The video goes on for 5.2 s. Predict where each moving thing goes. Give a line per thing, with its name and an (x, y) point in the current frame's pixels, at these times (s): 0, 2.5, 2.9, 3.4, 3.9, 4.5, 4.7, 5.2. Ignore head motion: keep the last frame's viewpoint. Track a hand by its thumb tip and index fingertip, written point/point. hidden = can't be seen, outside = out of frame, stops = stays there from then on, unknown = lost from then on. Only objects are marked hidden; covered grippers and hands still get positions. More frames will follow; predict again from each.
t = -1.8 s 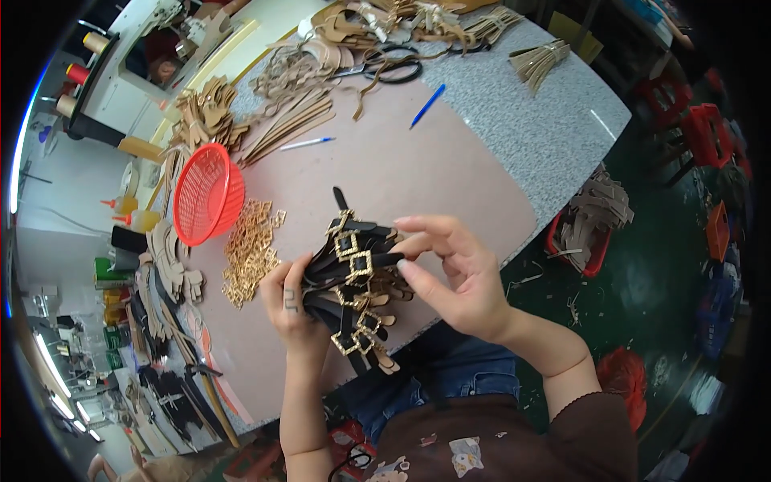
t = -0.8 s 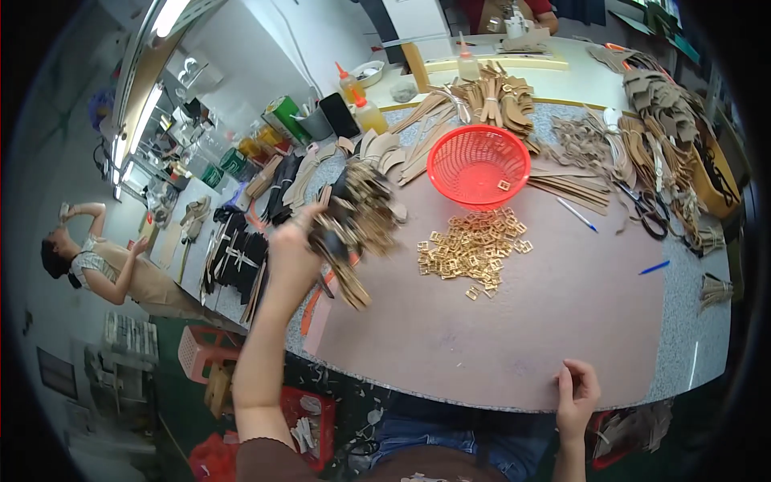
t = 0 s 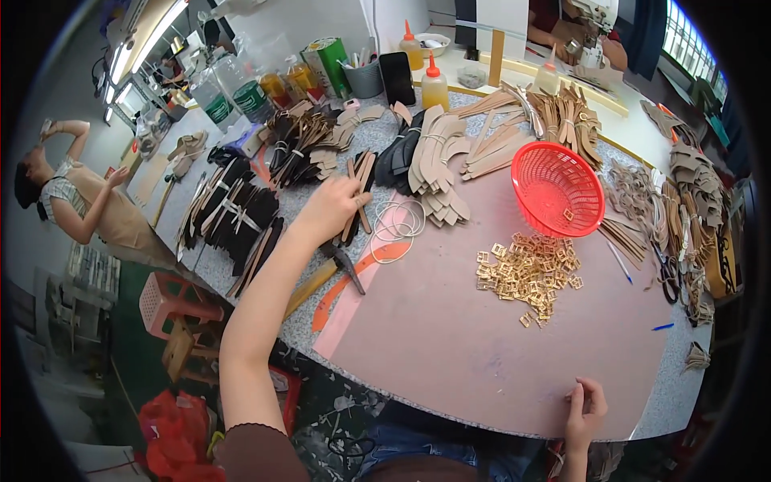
black strap with tan backing: hidden (416, 309) (415, 327) (429, 331) (445, 320) (437, 323) (432, 322) (451, 319)
long black strap: hidden (414, 303) (416, 315) (430, 320) (445, 326) (448, 326) stops
left hand: (355, 203)/(360, 197) (384, 354)/(382, 350) (391, 356)/(385, 353) (402, 373)/(387, 368) (391, 353)/(391, 336) (387, 357)/(387, 341) (382, 358)/(381, 340) (390, 351)/(390, 337)
right hand: (574, 393)/(574, 386) (424, 303)/(408, 291) (424, 307)/(409, 295) (431, 317)/(412, 311) (494, 287)/(472, 274) (489, 292)/(473, 268) (482, 294)/(464, 268) (495, 292)/(475, 272)

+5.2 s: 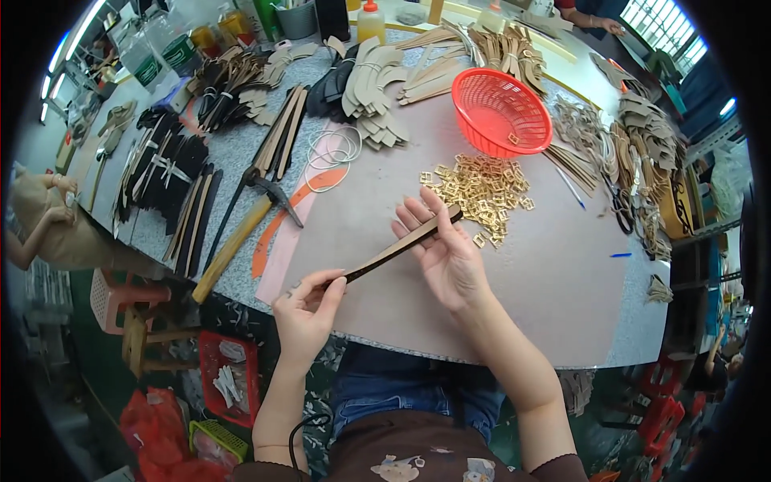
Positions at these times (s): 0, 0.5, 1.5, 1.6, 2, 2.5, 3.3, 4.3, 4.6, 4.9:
black strap with tan backing: (398, 246) (201, 204) (203, 223) stops
long black strap: (400, 251) (391, 257) (292, 148) (286, 142) hidden hidden hidden hidden hidden hidden
bunch of black and tan straps: (279, 133) (279, 133) (277, 123) (278, 121) (241, 88) (539, 311) (545, 308) stops
black leather strap: hidden hidden hidden hidden hidden hidden (494, 281) (499, 295) (501, 298) (489, 258)
gold square buckle: hidden hidden hidden hidden hidden hidden (415, 242) (444, 286) (451, 299) (464, 296)
left hand: (337, 287)/(335, 271) (183, 259)/(183, 250) (279, 157)/(260, 145) (277, 156)/(261, 148) (232, 123)/(232, 131) (459, 302)/(474, 273) (414, 249)/(422, 241) (440, 282)/(449, 271) (448, 294)/(460, 283) (449, 296)/(454, 285)
right hand: (442, 209)/(418, 191) (435, 209)/(411, 198) (399, 289)/(379, 279) (403, 306)/(382, 295) (456, 355)/(434, 346) (488, 351)/(485, 337) (466, 273)/(467, 263) (477, 297)/(475, 289) (474, 298)/(476, 294) (478, 306)/(476, 308)

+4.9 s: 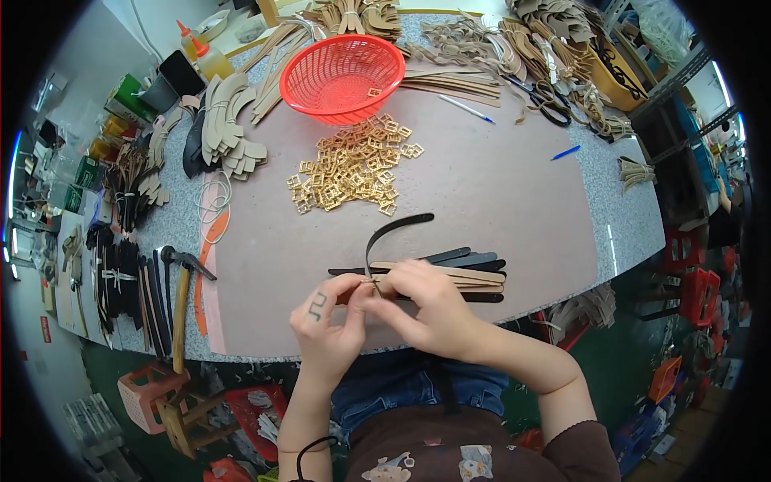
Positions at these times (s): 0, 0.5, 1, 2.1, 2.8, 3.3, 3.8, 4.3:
black leather strap: (378, 235) (367, 240) (357, 244) (359, 253) (519, 206) (515, 200) stops
gold square buckle: (373, 283) (369, 282) (370, 281) (368, 301) (482, 194) stops
black leather strap: hidden hidden hidden hidden hidden hidden (418, 260) (426, 238)
gold square buckle: hidden hidden hidden hidden hidden hidden (341, 275) (299, 264)
left hand: (358, 289)/(356, 276) (360, 289)/(356, 280) (362, 291)/(356, 280) (357, 307)/(361, 298) (369, 229)/(370, 224) (358, 201)/(358, 200) (333, 272)/(346, 271) (314, 267)/(318, 249)
right hand: (388, 289)/(386, 292) (392, 295)/(377, 288) (391, 295)/(377, 296) (378, 311)/(377, 297) (484, 210)/(486, 200) (429, 251)/(431, 245) (398, 264)/(394, 261) (409, 244)/(402, 241)

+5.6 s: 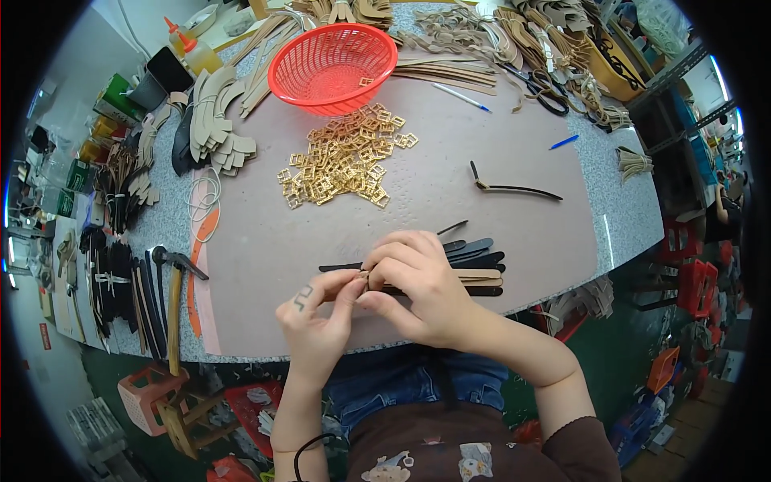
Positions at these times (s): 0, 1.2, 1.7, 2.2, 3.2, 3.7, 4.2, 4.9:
bunch of black and tan straps: (446, 268) (446, 268) (446, 268) (446, 268) (446, 268) (446, 268) (432, 262) (425, 257)
black leather strap: (416, 247) (336, 257) (366, 246) (333, 257) (410, 288) (520, 184) stops
gold square buckle: (364, 278) (368, 287) (355, 280) (361, 290) (370, 321) (487, 178) stops
left hand: (361, 295)/(357, 264) (354, 292)/(355, 287) (348, 293)/(349, 278) (348, 296)/(354, 285) (357, 309)/(365, 301) (372, 168)/(368, 164) (316, 221)/(317, 205) (333, 278)/(334, 265)
right hand: (374, 285)/(374, 284) (382, 302)/(364, 293) (371, 303)/(355, 288) (381, 301)/(369, 279) (375, 328)/(382, 310) (484, 191)/(490, 170) (381, 307)/(372, 247) (387, 275)/(387, 271)

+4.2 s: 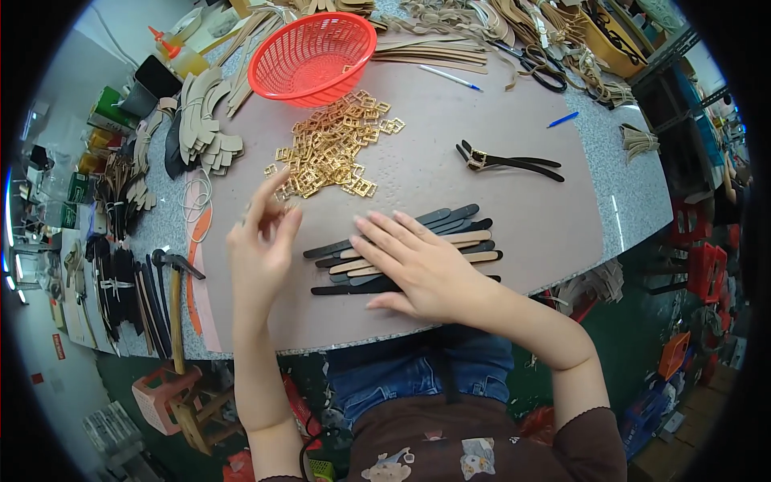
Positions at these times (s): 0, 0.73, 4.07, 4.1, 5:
black leather strap: hidden (401, 251) (434, 257) (458, 237) (516, 141)
gold square buckle: hidden (324, 275) (379, 280) (404, 253) (481, 141)
left hand: (297, 216)/(297, 199) (317, 272)/(317, 259) (369, 271)/(372, 261) (364, 259)/(366, 246) (324, 197)/(323, 187)
right hand: (370, 299)/(357, 238) (373, 266)/(373, 262) (405, 285)/(411, 280) (421, 256)/(427, 250) (402, 258)/(399, 249)

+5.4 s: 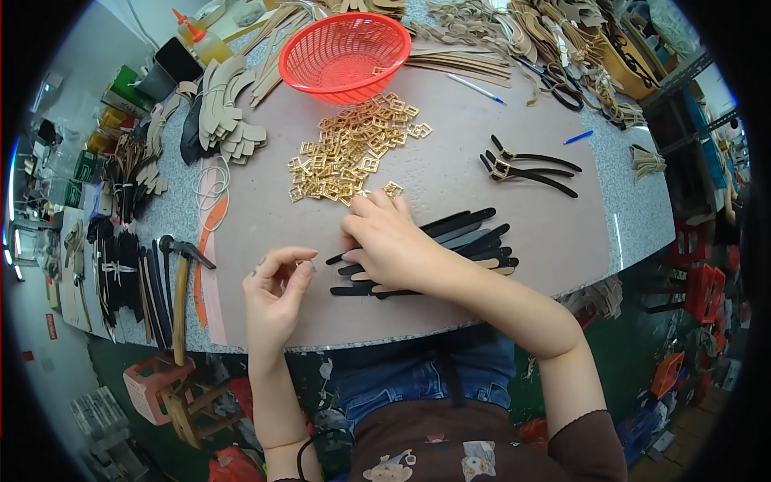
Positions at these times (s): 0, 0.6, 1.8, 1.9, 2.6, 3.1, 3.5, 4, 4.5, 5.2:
black leather strap: (404, 234) (411, 248) (366, 218) (370, 222) (380, 272) (402, 219) (438, 258) (535, 163) stops
gold square buckle: (308, 261) (343, 267) (377, 261) (366, 265) (374, 268) (379, 270) (394, 280) (506, 159) stops
black leather strap: hidden hidden hidden hidden hidden hidden hidden (429, 236) (416, 234) (406, 213)
gold square buckle: hidden hidden hidden hidden hidden hidden hidden (391, 185) (333, 250) (388, 260)
left hand: (307, 265)/(309, 256) (335, 265)/(343, 245) (364, 270)/(357, 261) (355, 271)/(351, 264) (364, 266)/(369, 261) (368, 277)/(373, 265) (373, 277)/(380, 273) (383, 196)/(398, 183) (327, 249)/(332, 234) (375, 264)/(373, 256)
right hand: (355, 240)/(353, 233) (386, 259)/(386, 259) (395, 280)/(385, 277) (396, 288)/(384, 286) (383, 283)/(382, 275) (395, 281)/(396, 270) (405, 268)/(408, 263) (503, 164)/(514, 157) (390, 243)/(388, 237) (402, 264)/(399, 258)

